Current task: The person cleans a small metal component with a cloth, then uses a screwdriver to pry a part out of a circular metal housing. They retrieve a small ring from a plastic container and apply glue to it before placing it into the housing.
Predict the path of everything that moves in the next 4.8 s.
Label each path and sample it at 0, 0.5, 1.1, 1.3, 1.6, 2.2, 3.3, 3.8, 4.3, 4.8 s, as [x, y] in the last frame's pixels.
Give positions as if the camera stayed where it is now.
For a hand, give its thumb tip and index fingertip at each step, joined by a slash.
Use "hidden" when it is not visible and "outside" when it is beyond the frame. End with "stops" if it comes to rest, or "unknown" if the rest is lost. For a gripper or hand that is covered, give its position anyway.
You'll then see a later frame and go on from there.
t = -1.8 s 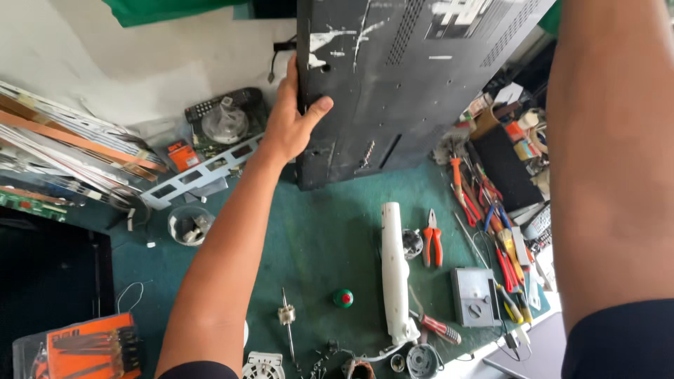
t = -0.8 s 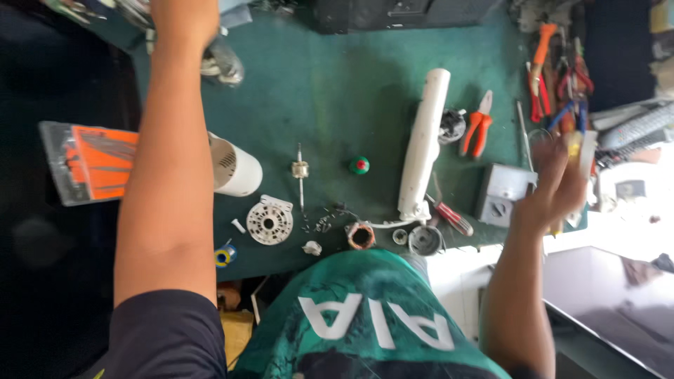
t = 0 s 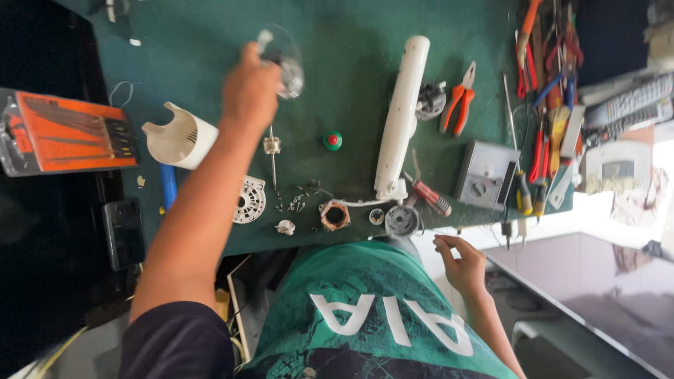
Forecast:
clear plastic cup of small parts: [280, 65] [323, 102] [319, 107] [318, 104] [317, 104] [317, 106] [329, 108] stops
left hand: [273, 75]/[267, 65] [323, 127]/[322, 122] [319, 131]/[327, 125] [321, 132]/[331, 121] [323, 129]/[330, 123] [314, 120]/[313, 116] [320, 99]/[311, 101] [252, 82]/[252, 76] [274, 89]/[273, 79] [302, 121]/[303, 106]
right hand: [439, 242]/[437, 239] [396, 173]/[396, 166] [336, 126]/[320, 111] [347, 119]/[325, 104] [329, 115]/[331, 106] [329, 109]/[322, 103] [339, 135]/[335, 118] [337, 127]/[318, 111] [344, 138]/[327, 113] [329, 134]/[313, 103]

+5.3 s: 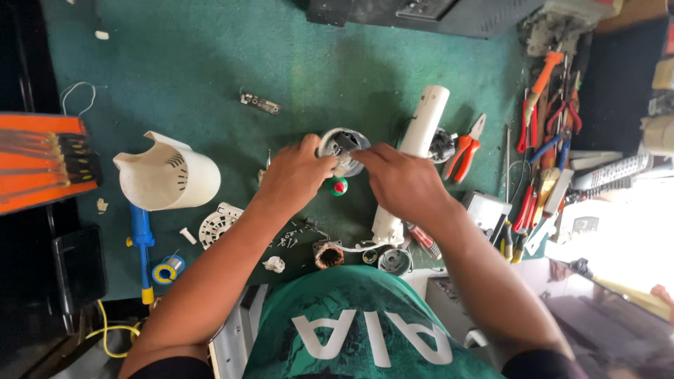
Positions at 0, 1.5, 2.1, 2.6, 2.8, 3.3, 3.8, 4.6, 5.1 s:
clear plastic cup of small parts: [343, 152] [328, 154] [338, 167] [337, 165] [336, 160] [327, 157] stops
small black block part: hidden hidden [359, 165] [358, 93] stops
left hand: [330, 171]/[323, 170] [331, 180]/[324, 181] [321, 190]/[321, 188] [320, 189]/[325, 184] [324, 184]/[328, 178] [307, 198]/[312, 180] [279, 239]/[280, 223] [273, 253]/[276, 242] [186, 272]/[185, 263]
right hand: [371, 176]/[353, 158] [349, 158]/[353, 162] [357, 168]/[361, 161] [359, 98]/[362, 104] [352, 155]/[345, 153] [346, 161]/[346, 161] [351, 147]/[347, 145] [361, 153]/[353, 147] [366, 149]/[362, 146]

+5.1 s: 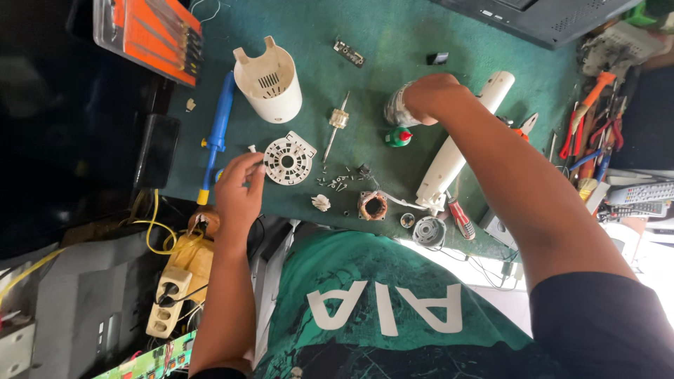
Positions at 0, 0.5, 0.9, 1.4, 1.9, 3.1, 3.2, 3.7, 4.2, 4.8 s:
clear plastic cup of small parts: [400, 107] [400, 107] [421, 100] [344, 2] outside stops
small black block part: [437, 58] [437, 58] [437, 58] [437, 58] [437, 58] [435, 41] [435, 40] hidden hidden hidden
left hand: [261, 166]/[264, 156] [342, 155]/[345, 138] [415, 111]/[407, 107] outside [373, 41]/[380, 32] [430, 66]/[438, 66] [426, 45]/[431, 34] [362, 0]/outside [344, 265]/[344, 261] [326, 262]/[323, 275]
right hand: [434, 110]/[428, 110] [440, 92]/[447, 93] [511, 210]/[512, 204] [442, 285]/[441, 282] [416, 265]/[415, 266] [430, 291]/[428, 294] [429, 295]/[426, 292] [432, 271]/[431, 270] [447, 273]/[448, 273] [470, 274]/[477, 278]

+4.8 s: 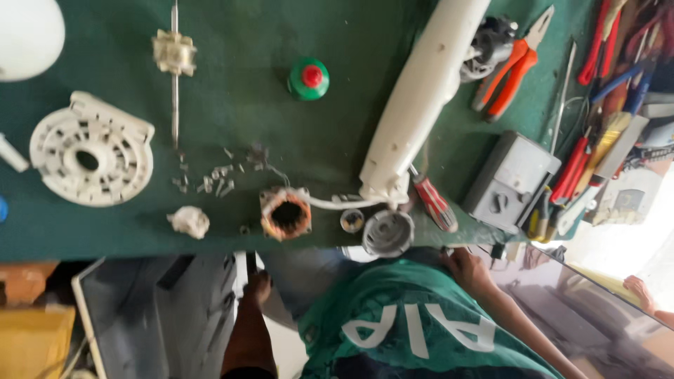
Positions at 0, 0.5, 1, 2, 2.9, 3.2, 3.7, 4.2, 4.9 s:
small metal bushing ring: hidden hidden [415, 313] [385, 314] [300, 259] [321, 246] [342, 243] [341, 254] [347, 271]
green glue bottle with red nozzle: [309, 79] [309, 79] [309, 79] [309, 79] [360, 111] [421, 225] [423, 306] [420, 330] [421, 343]
left hand: [267, 255]/[267, 270] [276, 224]/[271, 231] [257, 263]/[250, 243] [378, 315]/[378, 300] [299, 272]/[297, 253] [318, 256]/[315, 238] [341, 251]/[336, 242] [343, 262]/[336, 253] [349, 278]/[340, 276]
right hand: [444, 254]/[452, 256] [400, 251]/[409, 256] [408, 322]/[422, 310] [388, 329]/[390, 327] [337, 151]/[365, 131] [398, 258]/[423, 228] [408, 322]/[435, 308] [415, 342]/[427, 342] [416, 355]/[429, 357]

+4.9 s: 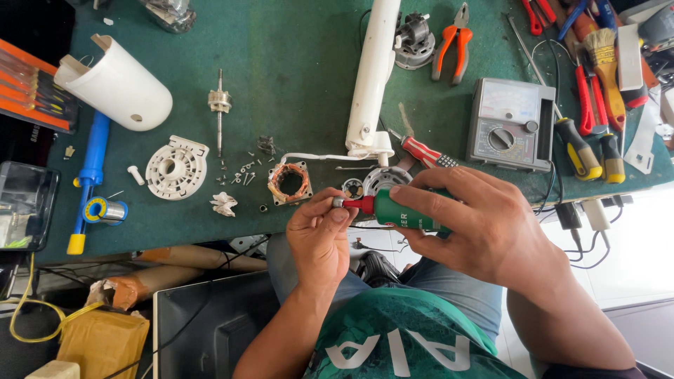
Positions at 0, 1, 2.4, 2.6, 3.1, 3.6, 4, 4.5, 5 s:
small metal bushing ring: [338, 202] [336, 198] [319, 187] [312, 191] [330, 189] [357, 200] [366, 209] [370, 209] [373, 212]
green glue bottle with red nozzle: [402, 208] [415, 209] [335, 83] [317, 89] [321, 96] stops
left hand: [344, 213]/[331, 206] [342, 211]/[329, 201] [315, 197]/[314, 186] [308, 201]/[308, 188] [326, 195]/[329, 186] [353, 202]/[359, 192] [363, 210]/[368, 196] [367, 215]/[368, 199] [371, 217]/[373, 203]
right hand: [399, 222]/[398, 196] [412, 216]/[410, 193] [335, 108]/[338, 65] [320, 111]/[319, 76] [336, 200]/[338, 173] [355, 211]/[359, 199] [363, 216]/[364, 201] [366, 218]/[367, 205] [370, 220]/[368, 203]

